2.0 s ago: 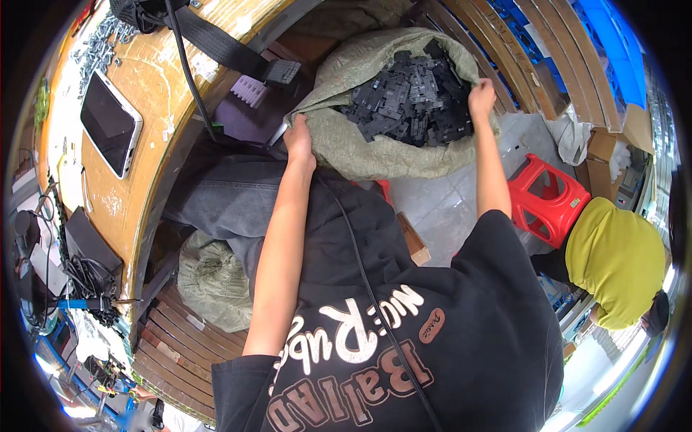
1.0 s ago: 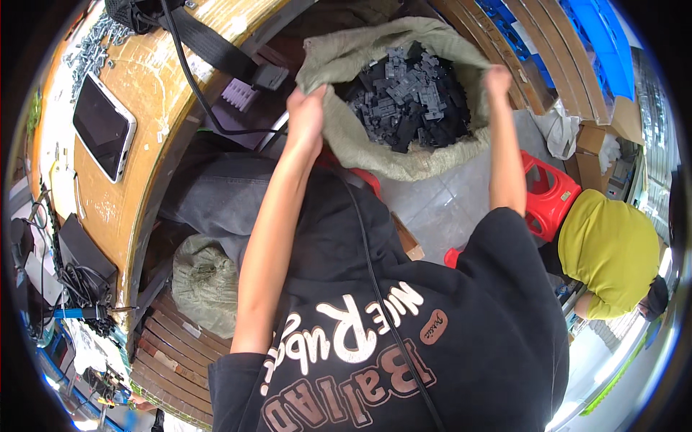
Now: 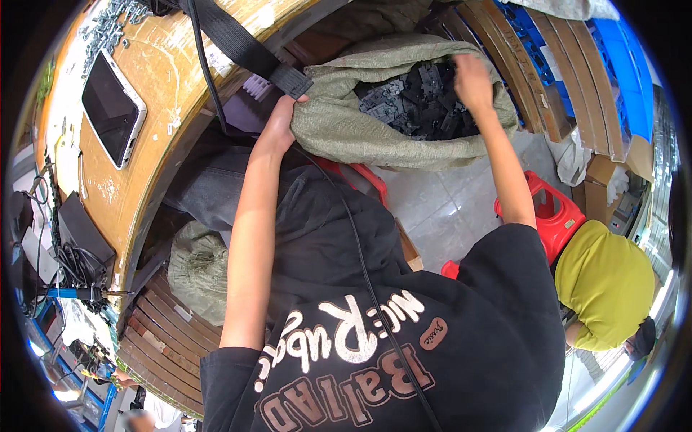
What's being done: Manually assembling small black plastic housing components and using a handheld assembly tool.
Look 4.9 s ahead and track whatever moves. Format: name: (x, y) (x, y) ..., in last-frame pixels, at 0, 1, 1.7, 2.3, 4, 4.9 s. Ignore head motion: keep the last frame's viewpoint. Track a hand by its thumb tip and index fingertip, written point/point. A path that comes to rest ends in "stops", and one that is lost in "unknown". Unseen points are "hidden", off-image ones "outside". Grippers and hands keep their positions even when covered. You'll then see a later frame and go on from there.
open green woven sack of black parts: (398, 104) (421, 95) (417, 105) (428, 102) (375, 113) (375, 113)
left hand: (305, 96)/(315, 94) (372, 99)/(349, 62) (325, 81)/(330, 90) (374, 69)/(360, 57) (260, 215)/(266, 208) (85, 308)/(80, 308)
right hand: (462, 73)/(458, 60) (466, 26)/(464, 18) (467, 31)/(477, 25) (491, 175)/(511, 164) outside outside

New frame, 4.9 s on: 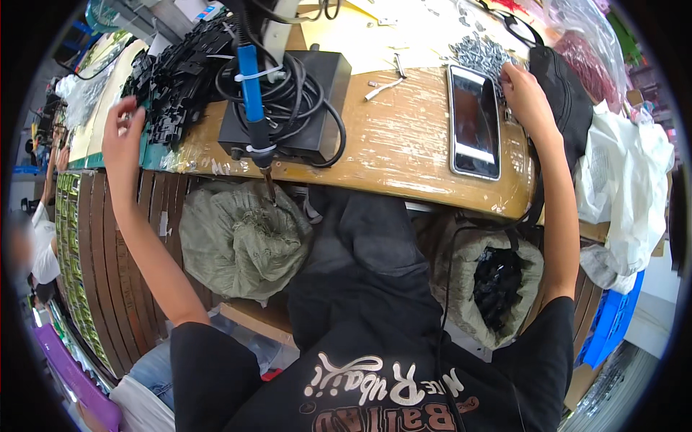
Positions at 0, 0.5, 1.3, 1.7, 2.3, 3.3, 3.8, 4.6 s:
black plastic housing: hidden hidden (426, 261) (427, 275) (418, 279) (425, 283) (425, 278) (335, 286)
small silver metal pin: hidden (544, 110) (476, 246) (454, 258) (442, 262) (448, 270) (443, 265) (353, 266)
left hand: (143, 108)/(136, 99) (173, 52)/(173, 38) (428, 266)/(423, 238) (432, 289)/(433, 267) (416, 288)/(425, 266) (424, 295)/(431, 275) (410, 292)/(419, 271) (336, 262)/(358, 272)
right hand: (508, 83)/(508, 75) (543, 115)/(551, 120) (468, 251)/(481, 240) (453, 263)/(461, 251) (441, 265)/(452, 262) (446, 275)/(458, 268) (439, 269)/(447, 254) (354, 267)/(348, 260)

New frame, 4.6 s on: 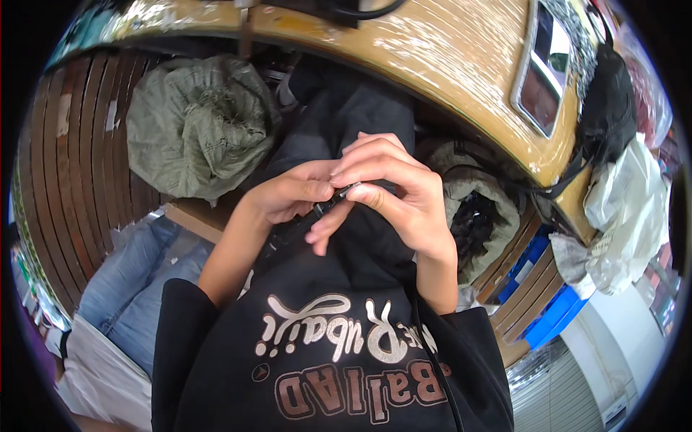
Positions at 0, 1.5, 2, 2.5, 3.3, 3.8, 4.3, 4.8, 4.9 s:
black plastic housing: (319, 213) (277, 142) (275, 140) (272, 135) (272, 132) (423, 184) (472, 227) hidden hidden
left hand: (327, 178)/(350, 195) (285, 97)/(263, 83) (281, 91)/(259, 77) (276, 85)/(254, 72) (278, 81)/(259, 67) (362, 161)/(345, 144) (329, 125)/(318, 121) (130, 102)/(128, 105) (104, 48)/(94, 54)
right hand: (351, 190)/(344, 179) (284, 163)/(286, 161) (285, 158)/(282, 158) (282, 153)/(279, 153) (281, 149)/(275, 149) (416, 201)/(422, 197) (467, 238)/(471, 244) (557, 179)/(566, 171) (582, 123)/(589, 106)

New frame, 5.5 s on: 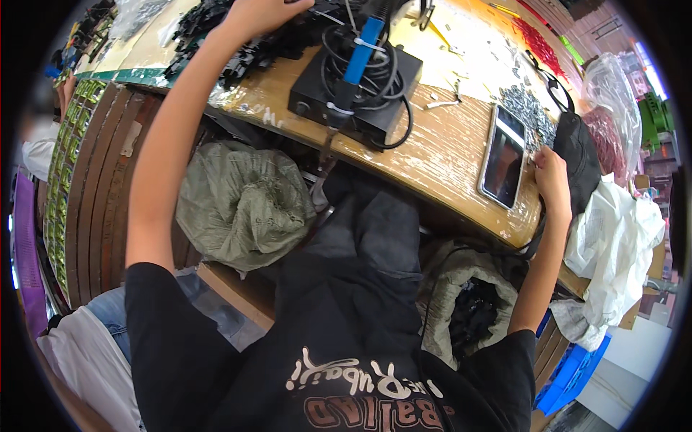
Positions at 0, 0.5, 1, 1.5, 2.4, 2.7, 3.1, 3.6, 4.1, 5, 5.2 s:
black plastic housing: hidden hidden (208, 146) (425, 270) (408, 276) (411, 279) (362, 286) (326, 226) (329, 220) (324, 213) (322, 216)
small silver metal pin: hidden hidden (539, 214) (475, 246) (434, 261) (437, 264) hidden hidden hidden hidden hidden
left hand: (303, 10)/outside (337, 16)/(334, 1) (179, 107)/(217, 76) (421, 283)/(413, 244) (401, 289)/(419, 264) (401, 290)/(421, 266) (371, 260)/(396, 276) (325, 196)/(317, 192) (338, 200)/(329, 181) (333, 192)/(321, 178) (332, 194)/(320, 180)
right hand: (544, 166)/(541, 161) (541, 168)/(539, 160) (535, 216)/(542, 214) (471, 248)/(485, 239) (429, 269)/(442, 261) (431, 271)/(443, 259) (392, 271)/(393, 259) (332, 248)/(338, 242) (337, 237)/(341, 237) (332, 228)/(334, 226) (331, 232)/(333, 230)

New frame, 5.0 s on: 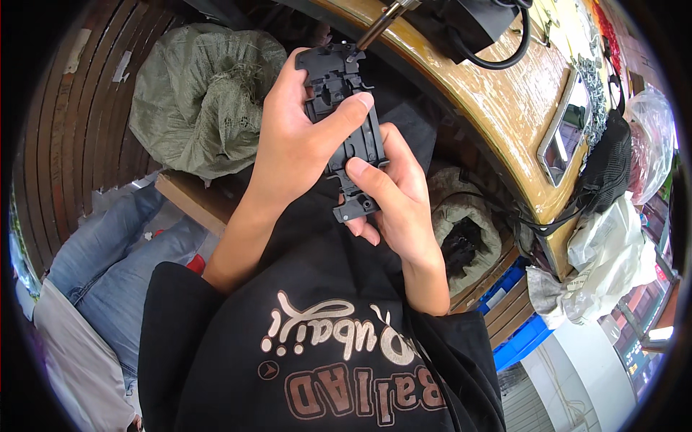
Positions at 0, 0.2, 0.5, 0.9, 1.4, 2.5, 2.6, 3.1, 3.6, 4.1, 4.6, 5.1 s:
black plastic housing: (343, 132) (340, 135) (335, 136) (344, 138) (475, 255) hidden hidden hidden hidden hidden hidden hidden
black plastic housing: hidden hidden hidden hidden hidden hidden hidden hidden hidden (461, 211) (453, 221) (431, 215)
small silver metal pin: hidden hidden hidden hidden hidden hidden hidden hidden (593, 156) (566, 224) (523, 202) (510, 188)
left hand: (366, 102)/(348, 75) (363, 104)/(344, 78) (357, 101)/(339, 76) (355, 103)/(341, 79) (224, 72)/(223, 67) unknown
right hand: (355, 159)/(353, 152) (352, 165)/(352, 159) (346, 164)/(348, 157) (355, 170)/(351, 165) (467, 257)/(468, 257) (576, 152)/(580, 144) (574, 145)/(575, 139) (576, 146)/(580, 144) (591, 171)/(595, 166) (556, 232)/(573, 216) (520, 213)/(527, 187) (504, 199)/(518, 184)

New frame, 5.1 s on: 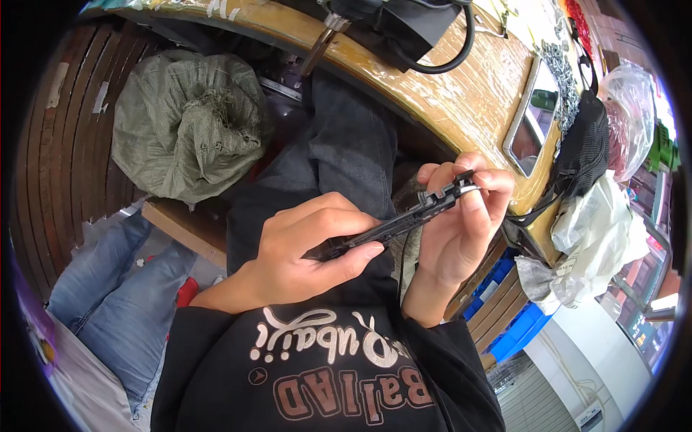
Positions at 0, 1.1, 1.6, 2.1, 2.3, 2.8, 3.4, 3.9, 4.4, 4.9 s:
black plastic housing: (389, 224) (355, 207) (351, 199) (355, 208) (353, 211) (352, 216) (356, 210) (350, 214) (317, 207) (297, 173)
small silver metal pin: (467, 188) (412, 174) (424, 180) (413, 182) (413, 186) (411, 194) (421, 185) (417, 187) (374, 186) hidden
left hand: (376, 246)/(374, 225) (340, 222)/(340, 206) (337, 217)/(334, 201) (337, 223)/(339, 206) (334, 224)/(340, 210) (332, 229)/(338, 215) (334, 226)/(335, 208) (332, 232)/(335, 215) (297, 137)/(358, 177) (313, 139)/(304, 120)
right hand: (462, 200)/(476, 183) (423, 180)/(432, 171) (432, 186)/(441, 181) (428, 186)/(434, 182) (427, 193)/(434, 186) (424, 199)/(430, 193) (428, 189)/(440, 182) (417, 194)/(426, 175) (378, 191)/(373, 177) (339, 177)/(334, 155)

